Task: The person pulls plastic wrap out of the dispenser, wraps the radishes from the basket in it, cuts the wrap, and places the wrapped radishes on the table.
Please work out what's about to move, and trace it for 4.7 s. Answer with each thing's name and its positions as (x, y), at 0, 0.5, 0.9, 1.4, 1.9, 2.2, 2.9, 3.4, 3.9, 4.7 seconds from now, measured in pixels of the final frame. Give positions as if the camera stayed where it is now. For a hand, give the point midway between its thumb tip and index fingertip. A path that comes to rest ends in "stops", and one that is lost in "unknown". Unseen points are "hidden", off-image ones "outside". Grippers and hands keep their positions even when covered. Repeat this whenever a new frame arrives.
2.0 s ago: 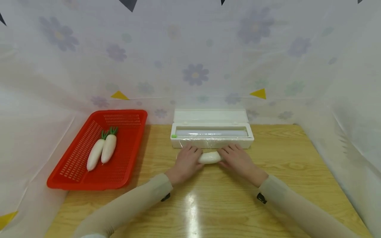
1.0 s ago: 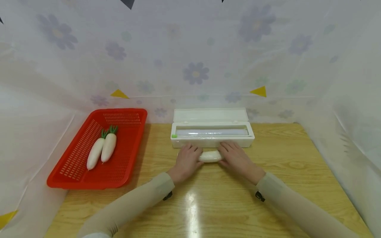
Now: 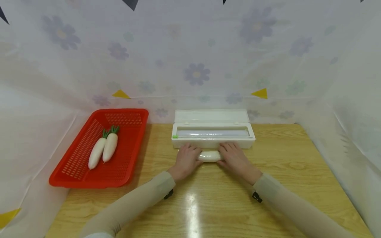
white radish in plastic wrap: (210, 156) (211, 157) (212, 152) (214, 136) (213, 159) (212, 169) (211, 169) (210, 162) (210, 159) (212, 168)
left hand: (204, 156) (204, 156) (205, 150) (205, 136) (206, 159) (206, 169) (203, 170) (203, 162) (201, 160) (201, 170)
right hand: (219, 156) (220, 157) (222, 152) (225, 139) (224, 160) (223, 169) (220, 170) (221, 163) (220, 159) (222, 165)

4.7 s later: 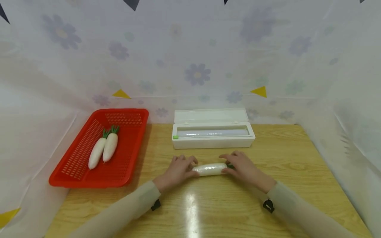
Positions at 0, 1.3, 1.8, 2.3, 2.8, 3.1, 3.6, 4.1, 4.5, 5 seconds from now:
left hand: (200, 171) (197, 170) (190, 169) (191, 166) (194, 166) (197, 164) (204, 167) (203, 166) (197, 165) (196, 164)
right hand: (222, 166) (219, 169) (219, 168) (219, 168) (219, 168) (219, 168) (219, 168) (225, 164) (238, 164) (238, 162)

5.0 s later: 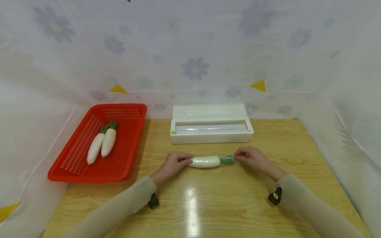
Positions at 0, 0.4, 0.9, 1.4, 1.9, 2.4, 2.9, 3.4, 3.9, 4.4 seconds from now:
white radish in plastic wrap: (210, 161) (210, 161) (209, 161) (209, 160) (209, 158) (211, 160) (213, 167) (214, 167) (215, 168) (219, 172)
left hand: (195, 159) (195, 158) (195, 158) (196, 159) (197, 158) (199, 160) (201, 169) (202, 170) (202, 174) (209, 185)
right hand: (236, 157) (236, 157) (235, 153) (231, 159) (230, 159) (233, 162) (236, 164) (236, 163) (236, 156) (234, 166)

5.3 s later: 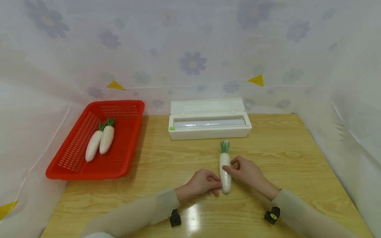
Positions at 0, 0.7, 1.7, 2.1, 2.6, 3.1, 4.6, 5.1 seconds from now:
white radish in plastic wrap: (225, 169) (225, 169) (224, 169) (223, 171) (224, 171) (240, 165) (297, 127) (295, 128)
left hand: (224, 185) (223, 184) (221, 180) (212, 172) (208, 168) (205, 166) (199, 164) (198, 163)
right hand: (230, 165) (228, 167) (228, 166) (226, 169) (226, 171) (243, 164) (302, 126) (299, 128)

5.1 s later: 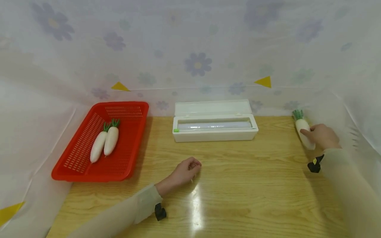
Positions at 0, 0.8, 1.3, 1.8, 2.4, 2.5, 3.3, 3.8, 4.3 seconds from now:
clear plastic wrap sheet: hidden hidden hidden (214, 128) (213, 126) (213, 126) (213, 123) (214, 121) (213, 117)
left hand: (203, 167) (201, 163) (185, 130) (183, 129) (183, 126) (182, 126) (184, 122) (181, 117) (180, 112)
right hand: (308, 131) (309, 129) (282, 118) (251, 127) (248, 126) (248, 126) (247, 122) (249, 117) (251, 111)

